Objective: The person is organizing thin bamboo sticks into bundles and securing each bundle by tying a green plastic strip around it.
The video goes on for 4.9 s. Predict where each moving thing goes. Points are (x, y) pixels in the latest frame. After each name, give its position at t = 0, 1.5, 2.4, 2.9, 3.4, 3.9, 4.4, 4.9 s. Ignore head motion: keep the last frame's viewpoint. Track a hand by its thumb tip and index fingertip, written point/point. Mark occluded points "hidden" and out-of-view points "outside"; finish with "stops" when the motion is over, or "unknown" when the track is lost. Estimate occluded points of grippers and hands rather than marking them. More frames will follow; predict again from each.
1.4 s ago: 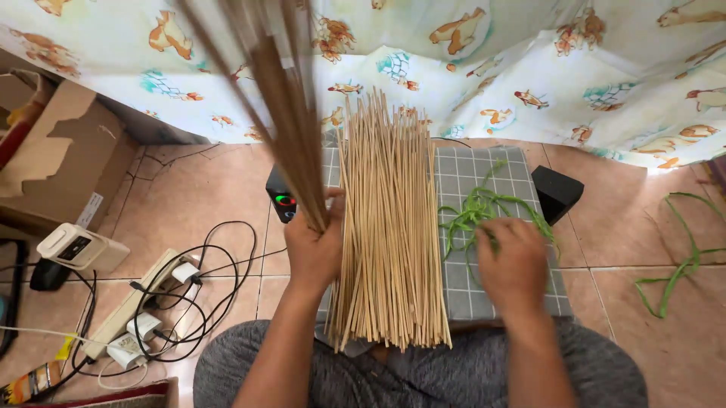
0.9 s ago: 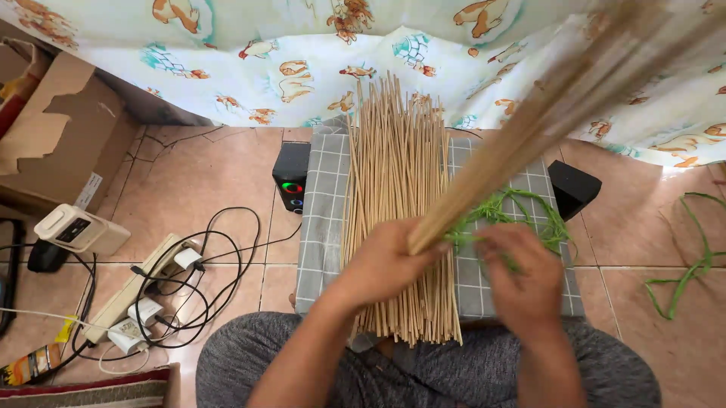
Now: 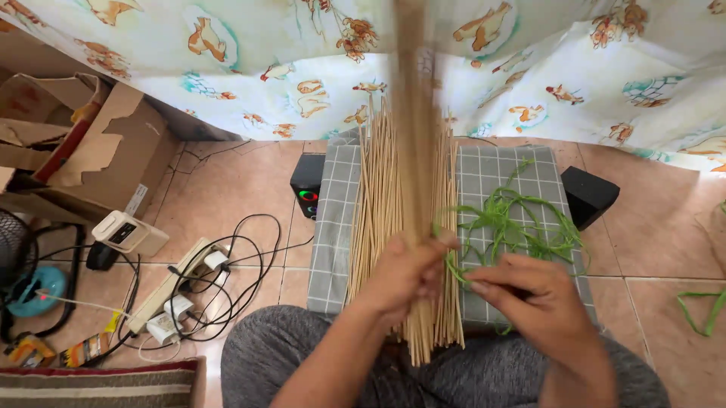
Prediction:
bundle of bamboo sticks: (416, 181) (313, 181) (320, 260) (287, 274) (343, 172) (331, 150) (343, 137) (355, 157)
green plastic strip: (456, 266) (451, 260) (458, 245) (432, 249) (466, 270) (471, 261) hidden hidden
left hand: (444, 241)/(449, 248) (400, 221)/(404, 235) (411, 272)/(400, 273) (413, 275)/(413, 264) (444, 263)/(404, 201) (355, 208)/(362, 199) (325, 216)/(319, 207) (328, 233)/(321, 229)
right hand: (482, 292)/(473, 279) (421, 295)/(424, 284) (470, 286)/(472, 249) (443, 288)/(450, 271) (434, 277)/(439, 284) (529, 242)/(513, 220) (549, 232)/(585, 230) (558, 226)/(575, 236)

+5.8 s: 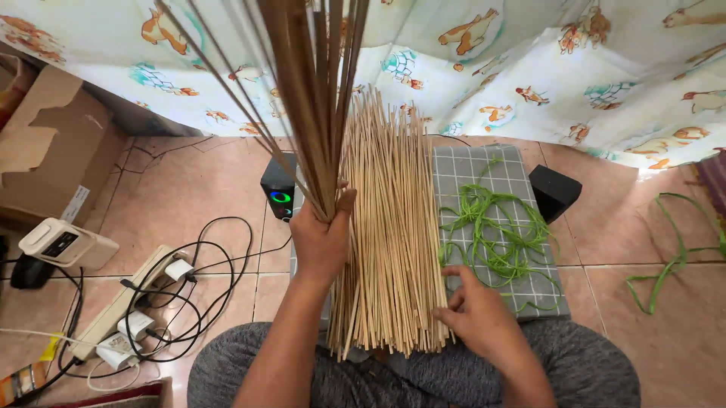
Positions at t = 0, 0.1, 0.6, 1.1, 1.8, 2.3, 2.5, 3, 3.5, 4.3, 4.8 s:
bundle of bamboo sticks: (314, 125) (325, 125) (328, 128) (331, 128) (394, 149) (421, 188) (399, 188) (343, 175) (306, 170) (560, 215) (494, 158)
small bunch of bamboo sticks: hidden hidden (442, 241) (455, 230) (510, 217) (532, 237) (559, 250) (457, 229) hidden hidden hidden
left hand: (351, 195)/(343, 188) (353, 198)/(340, 192) (345, 195)/(334, 195) (348, 194)/(331, 193) (409, 228)/(402, 242) (446, 244)/(445, 240) (436, 234)/(442, 237) (399, 220)/(412, 214) (370, 208)/(368, 203) (447, 311)/(460, 279) (428, 277)/(441, 270)
right hand: (440, 313)/(444, 273) (448, 309)/(451, 260) (449, 308)/(454, 248) (470, 302)/(472, 248) (559, 301)/(559, 269) (597, 324)/(591, 295) (648, 321)/(619, 316) (531, 314)/(528, 282) (408, 287)/(400, 255) (487, 252)/(504, 223) (556, 260)/(573, 199)

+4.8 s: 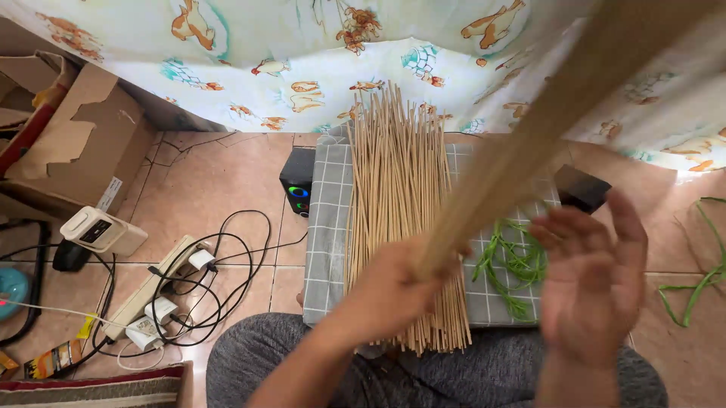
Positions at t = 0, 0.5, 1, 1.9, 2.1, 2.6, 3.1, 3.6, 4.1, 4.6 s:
bundle of bamboo sticks: (522, 153) (315, 120) (326, 117) (287, 161) (303, 170) (285, 243) (301, 263) (320, 249) (260, 254) (239, 235)
green plastic strip: hidden (480, 265) (488, 247) (433, 244) (436, 273) (471, 257) (499, 262) (514, 247) (482, 239) (439, 236)
left hand: (447, 273)/(460, 268) (350, 183)/(355, 176) (352, 182)/(358, 169) (410, 222)/(421, 228) (426, 233)/(411, 206) (421, 302)/(419, 284) (422, 261)/(416, 223) (419, 249)/(408, 246) (350, 219)/(336, 232) (301, 208)/(297, 218)
right hand: (585, 262)/(607, 199) (491, 267)/(480, 249) (506, 249)/(492, 242) (423, 296)/(425, 273) (435, 284)/(443, 283) (440, 294)/(446, 282) (523, 265)/(517, 242) (577, 245)/(591, 221) unknown

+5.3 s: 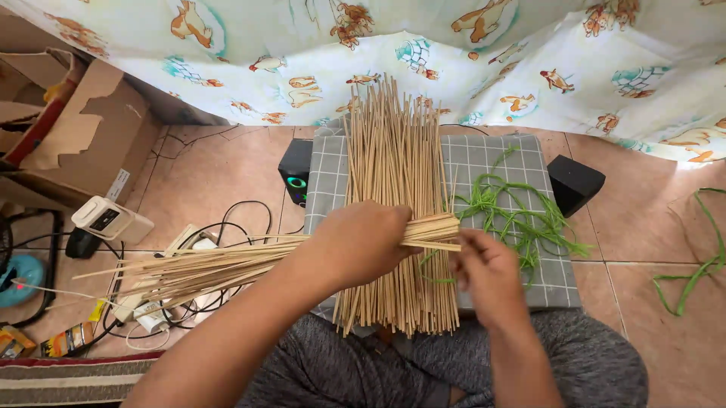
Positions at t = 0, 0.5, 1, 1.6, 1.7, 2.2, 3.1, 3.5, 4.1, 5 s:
bundle of bamboo sticks: (289, 258) (310, 278) (317, 280) (272, 244) (254, 230) (271, 242) (285, 248) (272, 255) (294, 263) (312, 264)
green plastic strip: (437, 266) (415, 234) (431, 233) (419, 231) (424, 242) (426, 238) (427, 265) (413, 239) (412, 246) (452, 288)
left hand: (413, 249)/(389, 237) (406, 293)/(429, 273) (416, 291)/(440, 226) (392, 225)/(387, 227) (395, 229)/(386, 232) (398, 233)/(391, 242) (405, 257)/(397, 263) (391, 238)/(384, 242) (390, 244)/(383, 245) (423, 285)/(418, 286)
right hand: (458, 248)/(449, 235) (437, 270)/(428, 257) (444, 274)/(431, 262) (446, 293)/(435, 284) (462, 296)/(450, 289) (430, 291)/(424, 289) (440, 263)/(432, 254) (414, 293)/(415, 293) (419, 288)/(416, 289) (458, 265)/(449, 261)

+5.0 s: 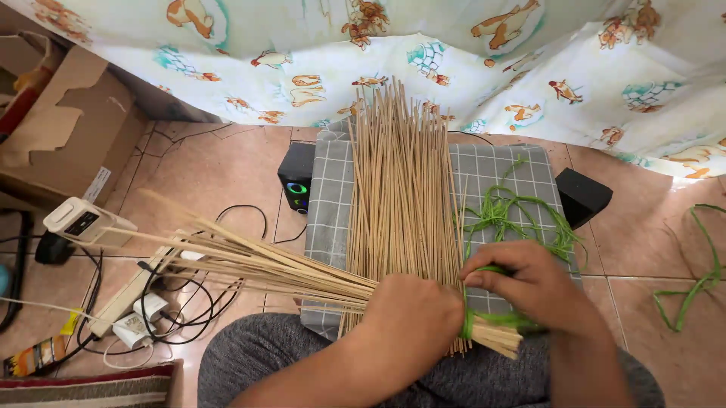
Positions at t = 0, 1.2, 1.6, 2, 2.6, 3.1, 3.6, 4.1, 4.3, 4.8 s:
bundle of bamboo sticks: (318, 283) (256, 292) (368, 364) (405, 347) (386, 340) (389, 349) (383, 355) (392, 343) (396, 344) (390, 347)
green plastic strip: (467, 312) (428, 262) (440, 268) (448, 277) (427, 254) (433, 259) (440, 257) (448, 267) (450, 270) (445, 250)
left hand: (437, 308)/(430, 308) (400, 251)/(399, 211) (435, 290)/(413, 275) (449, 268)/(430, 294) (423, 226)/(421, 232) (430, 239)/(430, 252) (440, 269)/(455, 245) (429, 238)/(432, 257) (429, 243)/(438, 261) (438, 263)/(437, 253)
right hand: (473, 287)/(464, 283) (436, 289)/(437, 288) (455, 293)/(447, 296) (462, 292)/(455, 303) (443, 271)/(438, 282) (461, 250)/(444, 252) (437, 258)/(427, 260) (435, 269)/(432, 263) (438, 268)/(431, 258) (453, 238)/(449, 237)

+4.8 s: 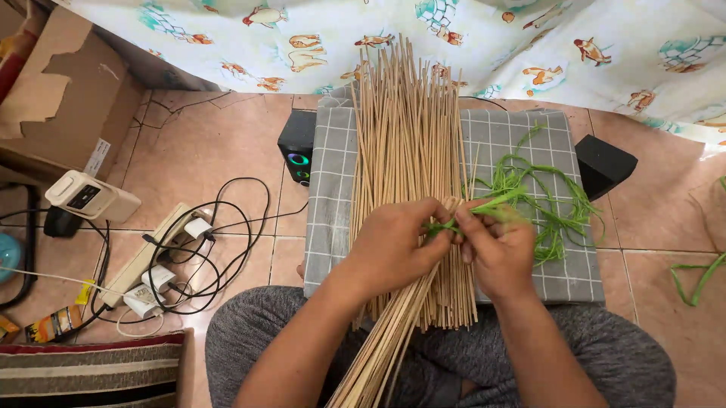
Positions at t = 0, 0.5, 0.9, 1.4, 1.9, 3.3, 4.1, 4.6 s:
bundle of bamboo sticks: (391, 323) (391, 326) (394, 329) (399, 322) (398, 321) (445, 328) (661, 242) (595, 275)
green plastic strip: (451, 224) (467, 218) (468, 207) (458, 221) (452, 216) hidden (691, 379) outside
left hand: (444, 238)/(443, 228) (452, 222)/(456, 217) (447, 219)/(455, 213) (444, 232)/(454, 236) (446, 228)/(450, 228) (388, 186)/(383, 149) (363, 173)/(369, 156) (365, 174)/(371, 161)
right hand: (461, 212)/(457, 210) (465, 213)/(466, 212) (465, 222)/(487, 180) (469, 223)/(482, 208) (461, 225)/(460, 221) (514, 240)/(508, 230) (704, 375)/outside outside/(688, 371)

